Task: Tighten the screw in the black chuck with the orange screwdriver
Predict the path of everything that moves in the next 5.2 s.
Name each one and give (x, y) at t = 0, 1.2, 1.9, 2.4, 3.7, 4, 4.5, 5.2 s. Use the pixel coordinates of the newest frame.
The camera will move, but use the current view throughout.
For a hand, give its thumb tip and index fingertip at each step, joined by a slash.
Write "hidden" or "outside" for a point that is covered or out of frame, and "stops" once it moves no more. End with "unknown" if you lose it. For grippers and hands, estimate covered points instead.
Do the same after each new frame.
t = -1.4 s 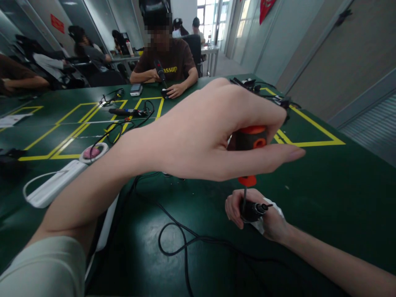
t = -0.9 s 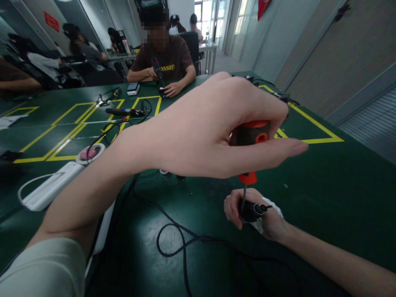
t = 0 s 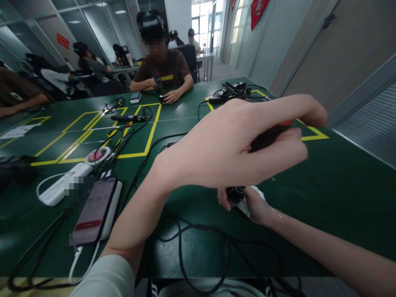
orange and black screwdriver: (265, 142) (244, 135) (223, 147) (250, 139) (245, 142) (237, 145) (241, 145) (242, 142)
left hand: (297, 131)/(320, 134) (262, 127)/(290, 130) (257, 128)/(236, 133) (253, 140)/(288, 128) (245, 148)/(282, 142) (271, 148)/(246, 142) (250, 153)/(280, 137) (252, 150)/(280, 137)

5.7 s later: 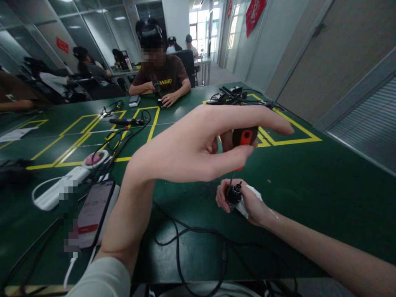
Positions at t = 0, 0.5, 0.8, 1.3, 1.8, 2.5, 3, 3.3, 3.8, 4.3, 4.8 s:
orange and black screwdriver: (241, 145) (244, 144) (247, 143) (247, 142) (245, 144) (250, 147) (241, 145) (243, 146) (243, 148) (243, 156) (251, 155)
left hand: (248, 147)/(288, 137) (271, 151)/(259, 146) (264, 141)/(270, 145) (252, 142)/(266, 155) (292, 144)/(250, 156) (281, 140)/(254, 162) (263, 141)/(264, 153) (275, 143)/(270, 154) (257, 149)/(278, 159) (251, 167)/(275, 165) (287, 180)/(269, 166)

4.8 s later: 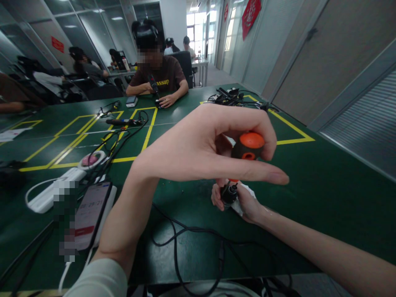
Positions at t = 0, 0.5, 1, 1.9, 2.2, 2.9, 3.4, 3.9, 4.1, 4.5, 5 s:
orange and black screwdriver: (244, 155) (223, 147) (196, 131) (238, 195) stops
silver motor with black chuck: (228, 194) (228, 195) (228, 196) (244, 189) (237, 202) (220, 218) (211, 222) (208, 226) (208, 226) (207, 219) (207, 221)
left hand: (278, 178)/(262, 166) (251, 128)/(217, 140) (208, 105)/(190, 121) (236, 158)/(235, 161) (225, 186)/(227, 189) (206, 199)/(210, 201) (196, 203)/(198, 206) (198, 206)/(194, 208) (199, 205)/(195, 207) (193, 197)/(196, 197) (195, 204)/(194, 202)
right hand: (221, 178)/(221, 196) (218, 179)/(220, 199) (216, 181)/(221, 202) (227, 166)/(241, 186) (219, 177)/(230, 196) (203, 192)/(209, 210) (193, 197)/(199, 219) (188, 200)/(196, 221) (189, 200)/(196, 222) (192, 196)/(195, 212) (192, 200)/(194, 217)

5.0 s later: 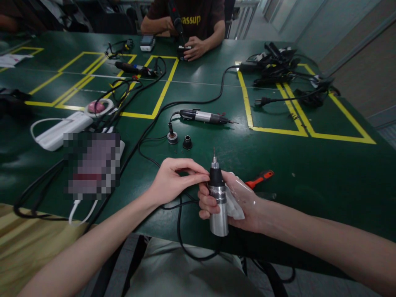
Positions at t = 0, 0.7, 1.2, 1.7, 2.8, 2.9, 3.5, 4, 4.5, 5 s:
silver motor with black chuck: (217, 199) (218, 203) (217, 200) (216, 194) (217, 197) (217, 197) (216, 198) (218, 187) stops
left hand: (209, 179)/(209, 178) (217, 184)/(205, 181) (215, 180)/(206, 179) (206, 171)/(207, 174) (211, 179)/(206, 178) (210, 179)/(206, 178) (210, 178)/(206, 178) (208, 168)/(209, 171) (206, 172)/(209, 170) (206, 171)/(208, 173)
right hand: (202, 173)/(206, 192) (199, 174)/(206, 198) (200, 175)/(206, 193) (204, 169)/(206, 186) (200, 172)/(205, 191) (200, 171)/(206, 191) (200, 173)/(206, 193) (205, 167)/(207, 181) (205, 163)/(207, 177) (204, 163)/(208, 179)

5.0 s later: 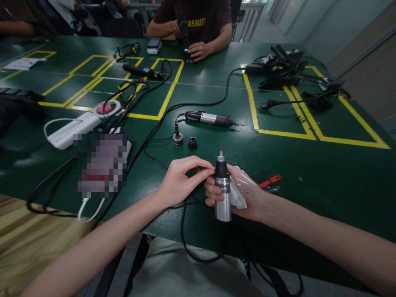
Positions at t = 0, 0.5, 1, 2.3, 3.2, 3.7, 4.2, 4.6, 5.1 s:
silver motor with black chuck: (222, 189) (222, 191) (222, 191) (222, 195) (224, 192) (223, 190) (223, 192) (223, 193) (223, 198)
left hand: (212, 172)/(213, 174) (212, 173)/(219, 163) (205, 170)/(218, 167) (216, 178)/(216, 171) (215, 173)/(218, 167) (209, 166)/(217, 165) (214, 173)/(217, 166) (215, 175)/(216, 167) (216, 180)/(212, 170)
right hand: (209, 165)/(214, 180) (207, 163)/(212, 181) (206, 164)/(212, 183) (205, 169)/(213, 188) (207, 167)/(214, 183) (208, 168)/(214, 183) (207, 168)/(214, 185) (206, 168)/(213, 183) (204, 168)/(213, 190)

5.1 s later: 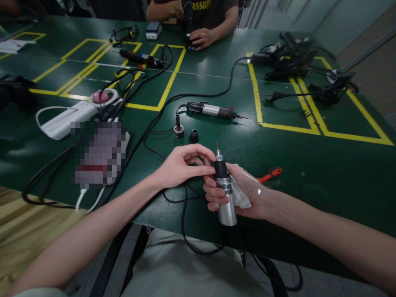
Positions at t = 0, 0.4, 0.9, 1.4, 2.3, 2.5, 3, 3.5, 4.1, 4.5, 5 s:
silver motor with black chuck: (224, 191) (225, 189) (223, 187) (223, 186) (225, 185) (225, 183) (224, 183) (224, 185) (225, 188) stops
left hand: (217, 172)/(213, 162) (217, 172)/(216, 163) (215, 171)/(215, 161) (217, 172)/(214, 162) (217, 169)/(216, 160) (216, 165)/(220, 159) (210, 155)/(213, 154) (218, 167)/(217, 160) (220, 170)/(216, 161) (218, 172)/(214, 161) (219, 171)/(216, 164)

